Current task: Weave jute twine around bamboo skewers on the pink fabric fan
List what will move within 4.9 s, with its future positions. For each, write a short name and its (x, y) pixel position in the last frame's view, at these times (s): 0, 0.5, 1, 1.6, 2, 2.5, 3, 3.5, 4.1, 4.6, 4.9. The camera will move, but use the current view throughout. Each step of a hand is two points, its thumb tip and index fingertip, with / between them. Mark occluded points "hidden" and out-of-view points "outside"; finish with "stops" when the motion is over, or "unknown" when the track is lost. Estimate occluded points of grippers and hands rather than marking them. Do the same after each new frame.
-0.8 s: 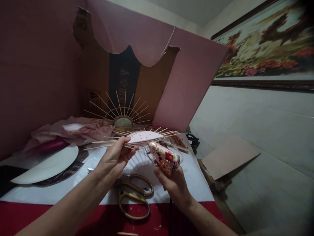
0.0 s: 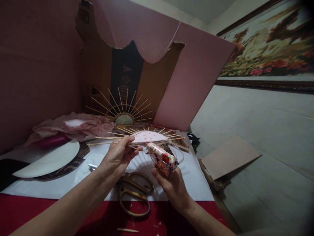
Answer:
right hand: (154, 169)/(156, 177) (153, 169)/(153, 170) (153, 169)/(153, 171) (155, 167)/(153, 168) (153, 168)/(153, 170) (154, 167)/(153, 170) (152, 168)/(150, 166) (155, 165)/(156, 172) (157, 164)/(156, 167) (154, 167)/(156, 176) (150, 170)/(148, 170)

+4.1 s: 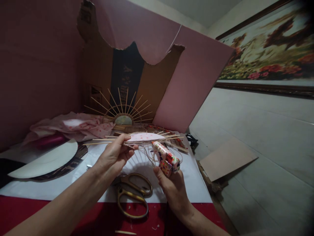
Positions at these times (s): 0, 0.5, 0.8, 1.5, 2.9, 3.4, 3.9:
pink fabric fan with bamboo skewers: (143, 137) (144, 137) (146, 140) (146, 141) (137, 133) hidden hidden
floral hot glue gun: (166, 158) (164, 159) (160, 163) (159, 163) hidden (177, 153) (175, 141)
left hand: (132, 139)/(130, 138) (133, 139)/(131, 138) (136, 141)/(134, 139) (135, 140)/(133, 140) (125, 134)/(123, 133) unknown
right hand: (156, 166)/(155, 168) (153, 169)/(154, 177) (148, 172)/(147, 171) (148, 173)/(149, 174) unknown

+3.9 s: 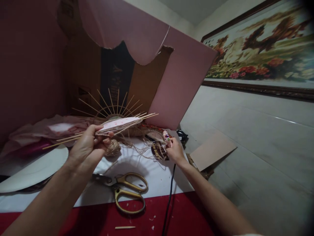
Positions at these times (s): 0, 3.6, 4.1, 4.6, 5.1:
pink fabric fan with bamboo skewers: hidden (112, 121) (114, 122) (131, 132) (135, 133)
floral hot glue gun: (167, 139) (174, 161) (169, 162) (169, 164) (170, 165)
jute twine: (141, 147) (141, 147) (141, 147) (141, 147) (133, 145)
right hand: (167, 146)/(167, 142) (179, 166)/(175, 159) (170, 168)/(169, 157) (143, 155)/(140, 158) (134, 141)/(135, 147)

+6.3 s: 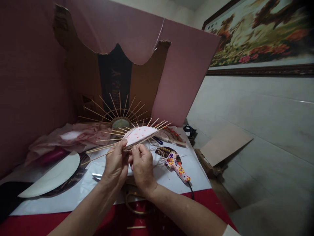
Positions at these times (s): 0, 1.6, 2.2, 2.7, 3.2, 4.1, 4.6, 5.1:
jute twine: (133, 148) (132, 148) (136, 150) (149, 147) stops
right hand: (134, 146)/(133, 156) (134, 151)/(133, 153) (128, 164)/(127, 153) (145, 153)/(142, 141) (144, 157)/(143, 137) (143, 161)/(138, 141) (141, 162)/(135, 144) (142, 159)/(138, 141)

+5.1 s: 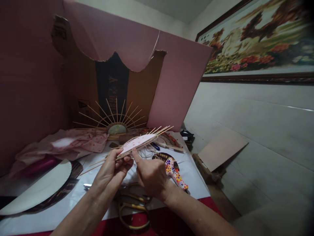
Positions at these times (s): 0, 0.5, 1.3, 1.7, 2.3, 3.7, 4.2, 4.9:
pink fabric fan with bamboo skewers: (137, 143) (138, 144) (136, 142) (140, 141) (143, 142) (147, 145) (156, 142) (169, 134)
jute twine: (145, 153) (145, 153) (145, 153) (153, 154) (146, 160) (136, 159) (146, 161) (147, 157)
left hand: (125, 151)/(121, 151) (126, 150)/(119, 154) (124, 150)/(117, 154) (125, 148)/(120, 151) (128, 149)/(128, 147) (138, 150)/(134, 149) (145, 157)/(142, 157) (132, 152)/(130, 151)
right hand: (138, 167)/(134, 148) (152, 154)/(153, 138) (155, 152)/(153, 139) (157, 143)/(154, 143) (149, 152)/(148, 160) (142, 146)/(141, 151) (152, 141)/(152, 146) (163, 134)/(164, 138)

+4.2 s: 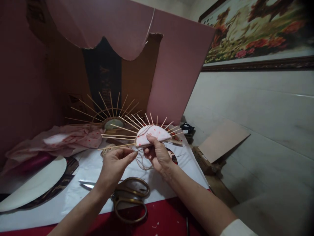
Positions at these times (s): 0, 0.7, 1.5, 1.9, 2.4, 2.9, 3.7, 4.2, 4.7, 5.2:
pink fabric fan with bamboo skewers: (151, 136) (165, 127) (164, 129) (163, 130) (161, 133) (153, 138) (148, 142) (150, 139) (154, 136) (156, 135)
jute twine: (139, 156) (140, 152) (140, 152) (141, 153) (140, 154) (134, 154) (129, 153) (132, 154) (136, 156) (138, 155)
left hand: (139, 152)/(137, 152) (126, 147)/(125, 147) (123, 142)/(122, 144) (123, 143)/(121, 145) (122, 142)/(121, 142) (122, 141)/(122, 142) (126, 141)/(124, 145) (126, 145)/(124, 145) stops
right hand: (147, 135)/(147, 140) (159, 128)/(161, 132) (158, 129)/(159, 132) (158, 130)/(158, 132) (156, 132)/(157, 134) (150, 137)/(150, 140) (144, 142)/(145, 148) (147, 141)/(147, 144) (152, 137)/(153, 141) (154, 135)/(154, 138)

